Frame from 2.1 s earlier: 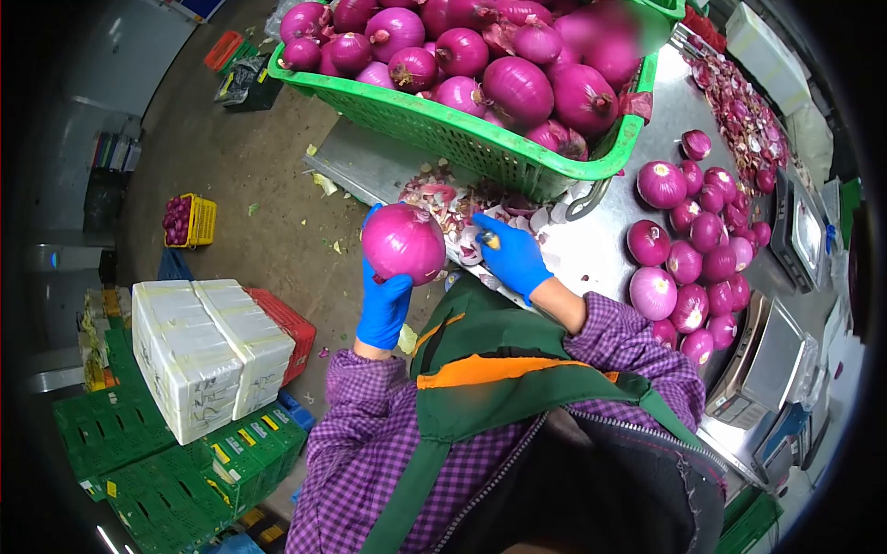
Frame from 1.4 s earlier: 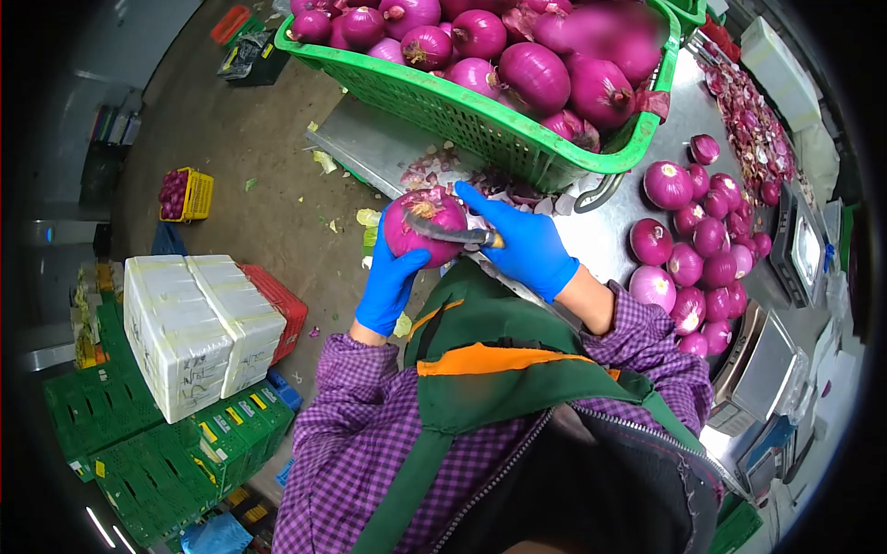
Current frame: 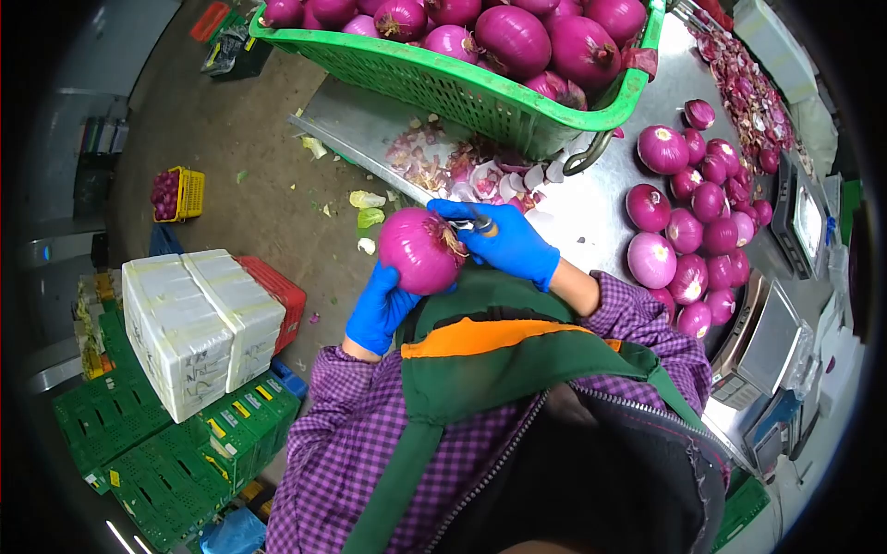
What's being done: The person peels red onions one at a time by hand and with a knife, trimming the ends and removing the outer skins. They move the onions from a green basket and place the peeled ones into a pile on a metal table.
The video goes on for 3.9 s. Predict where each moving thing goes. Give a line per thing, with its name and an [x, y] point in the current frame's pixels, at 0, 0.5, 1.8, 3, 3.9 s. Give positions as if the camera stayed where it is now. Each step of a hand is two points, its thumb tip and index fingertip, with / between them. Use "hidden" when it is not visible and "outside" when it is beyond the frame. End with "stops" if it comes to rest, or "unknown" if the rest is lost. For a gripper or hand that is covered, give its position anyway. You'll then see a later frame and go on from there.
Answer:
curved paring knife: [471, 224] [483, 211] [443, 233] hidden [557, 265]
red onion: [420, 251] [425, 239] [407, 230] [763, 241] [743, 216]
left hand: [390, 263]/[414, 230] [427, 268]/[411, 220] [347, 227]/[409, 205] [770, 281]/[781, 214] outside
right hand: [455, 243]/[436, 209] [461, 222]/[457, 198] [474, 238]/[453, 190] [554, 259]/[545, 237] [549, 275]/[544, 268]

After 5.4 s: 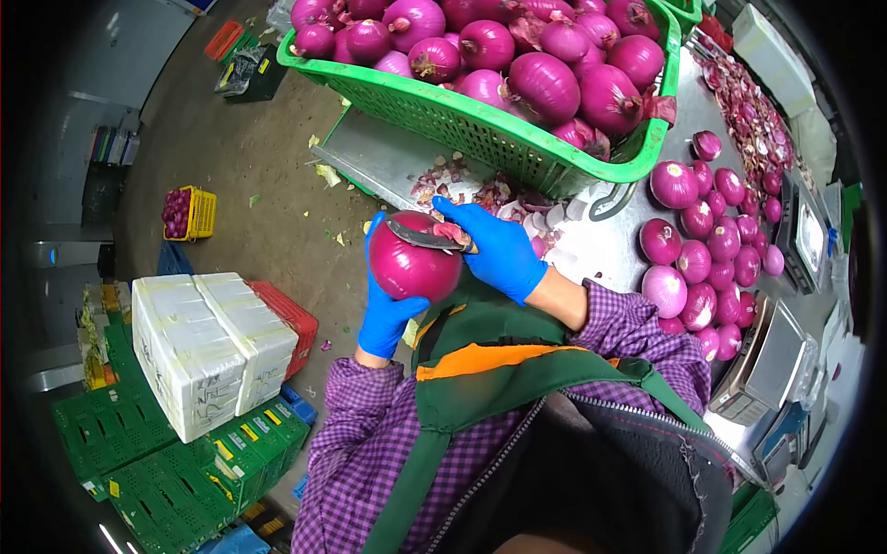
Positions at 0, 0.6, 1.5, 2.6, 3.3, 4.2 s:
curved paring knife: [432, 240] [492, 198] [470, 313] [476, 257] [464, 302] [524, 264]
red onion: [414, 258] [424, 243] [460, 318] [442, 302] [449, 308] [452, 306]
left hand: [427, 301]/[385, 229] [410, 282]/[398, 225] [456, 365]/[441, 270] [419, 329]/[421, 277] [455, 337]/[411, 277] [451, 332]/[422, 268]
right hand: [460, 246]/[438, 203] [481, 222]/[461, 195] [506, 316]/[481, 269] [489, 281]/[469, 248] [502, 310]/[476, 267] [535, 280]/[520, 235]

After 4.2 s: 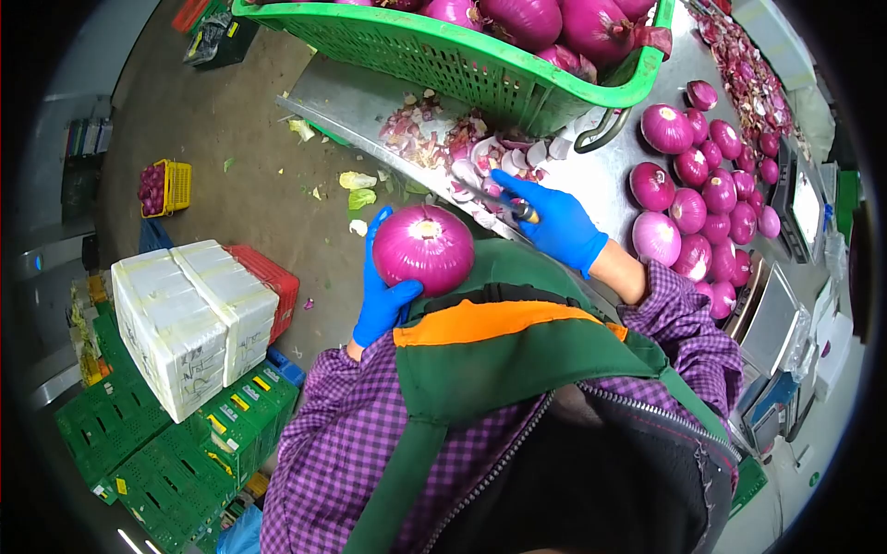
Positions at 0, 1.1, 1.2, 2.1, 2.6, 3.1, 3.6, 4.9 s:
curved paring knife: [502, 202] [596, 258] [671, 284] [690, 255] [536, 240] [533, 222] [499, 142] [479, 237]
red onion: [423, 251] [549, 212] [626, 213] [729, 157] stops
red onion: hidden outside outside outside outside outside [416, 214] [457, 250]
left hand: [419, 279]/[388, 211] [568, 241]/[553, 185] [642, 256]/[643, 176] [697, 74]/[709, 43] outside unknown
right hand: [516, 220]/[497, 169] [569, 281]/[570, 255] [654, 280]/[656, 257] [664, 254]/[640, 252] [527, 261]/[523, 222] [514, 241]/[509, 205] [462, 218]/[438, 139] [513, 235]/[482, 193]

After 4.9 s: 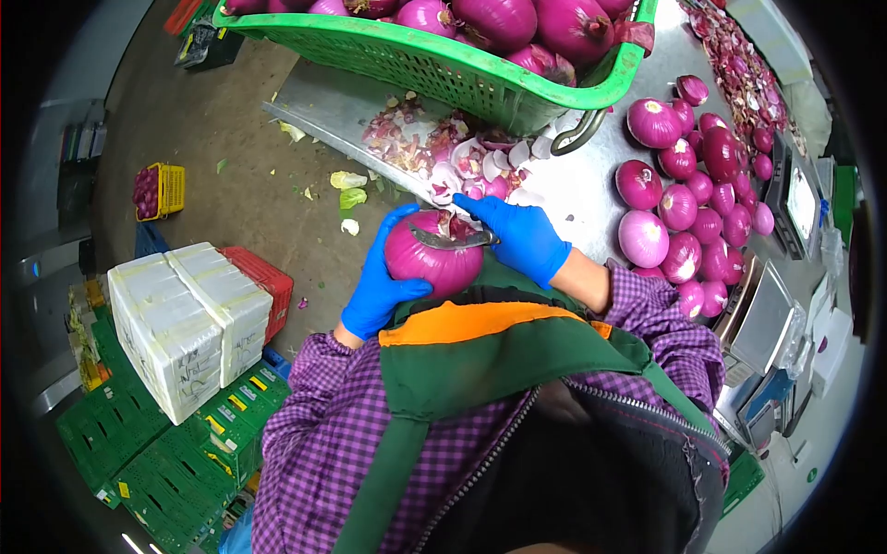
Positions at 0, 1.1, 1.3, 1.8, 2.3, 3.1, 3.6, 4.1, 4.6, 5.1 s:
curved paring knife: [457, 241] [434, 233] [435, 236] [493, 216] [440, 235] [460, 180] [434, 234] [474, 206] [467, 195] [439, 242]
red onion: [434, 255] [414, 239] [419, 242] [416, 256] [425, 248] [407, 238] [420, 253] [426, 260] [427, 237] [425, 230]
left hand: [436, 289]/[415, 206] [423, 272]/[385, 199] [431, 280]/[390, 197] [415, 291]/[378, 230] [446, 289]/[393, 208] [398, 279]/[377, 199] [429, 295]/[388, 210] [389, 272]/[431, 209] [355, 213]/[412, 203] [364, 207]/[428, 199]
right hand: [493, 238]/[459, 197] [473, 238]/[444, 195] [473, 231]/[443, 194] [507, 220]/[499, 190] [472, 231]/[446, 197] [449, 211]/[433, 214] [473, 236]/[447, 197] [488, 223]/[464, 191] [462, 178]/[446, 210] [491, 233]/[454, 181]

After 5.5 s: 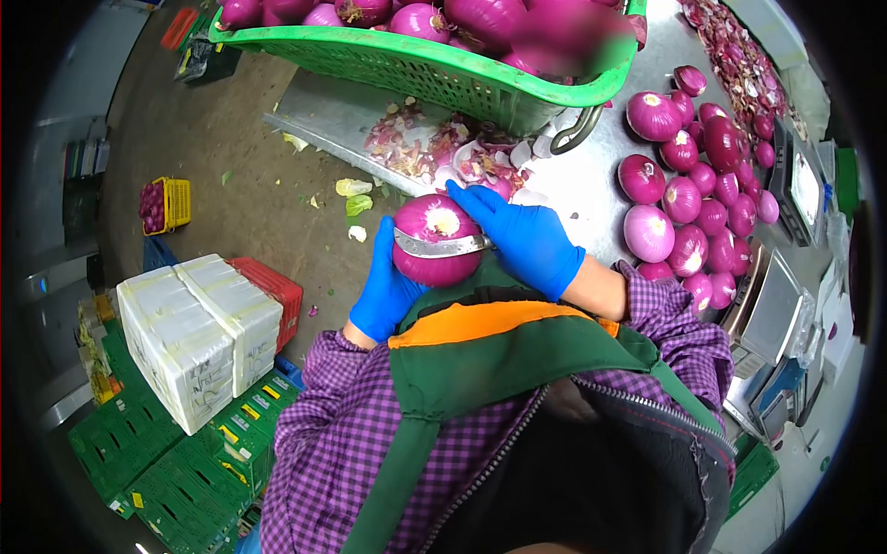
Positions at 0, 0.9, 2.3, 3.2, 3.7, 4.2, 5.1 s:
curved paring knife: [443, 247] hidden [527, 228] [534, 199] [376, 183] [455, 246] [457, 257]
red onion: [437, 240] [540, 229] [720, 195] stops
red onion: hidden hidden outside outside [367, 208] [441, 256] [451, 258]
left hand: [383, 216]/[438, 209] [544, 248]/[545, 183] outside unknown
right hand: [495, 231]/[455, 190] [522, 238]/[517, 221] [523, 238]/[516, 216] [510, 210]/[500, 177] [394, 206]/[371, 161] [489, 253]/[470, 218] [498, 257]/[471, 219]

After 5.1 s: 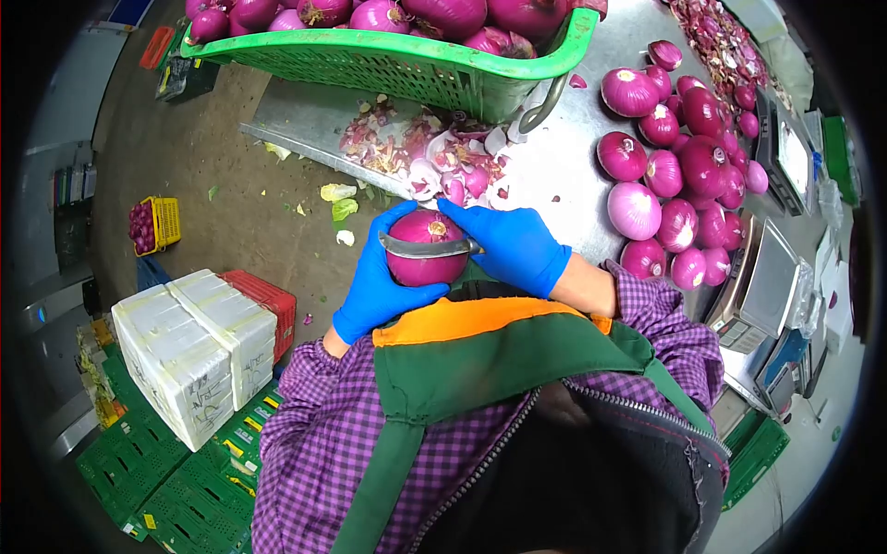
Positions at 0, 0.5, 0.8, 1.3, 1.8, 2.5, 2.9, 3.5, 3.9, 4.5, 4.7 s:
curved paring knife: [432, 248] [444, 238] [477, 219] [454, 236] [460, 232] [480, 176] [439, 202] [461, 177] [510, 225] hidden hidden
red onion: [427, 249] [429, 249] [428, 250] [411, 250] [420, 254] [403, 203] [413, 223] [427, 229] [664, 188] [746, 200] [756, 193]
left hand: [446, 292]/[411, 207] [445, 291]/[416, 210] [446, 295]/[417, 214] [352, 227]/[418, 206] [359, 221]/[445, 223] [403, 232]/[386, 175] [419, 257]/[391, 187] [392, 208]/[460, 219] [674, 209]/[662, 144] [733, 215]/[755, 190] [750, 215]/[765, 185]
right hand: [475, 244]/[444, 208] [482, 230]/[455, 200] [492, 225]/[472, 194] [481, 232]/[448, 194] [484, 235]/[446, 195] [451, 186]/[445, 187] [471, 211]/[446, 174] [480, 201]/[457, 167] [513, 236]/[508, 222] [539, 230]/[531, 207] [533, 229]/[523, 205]

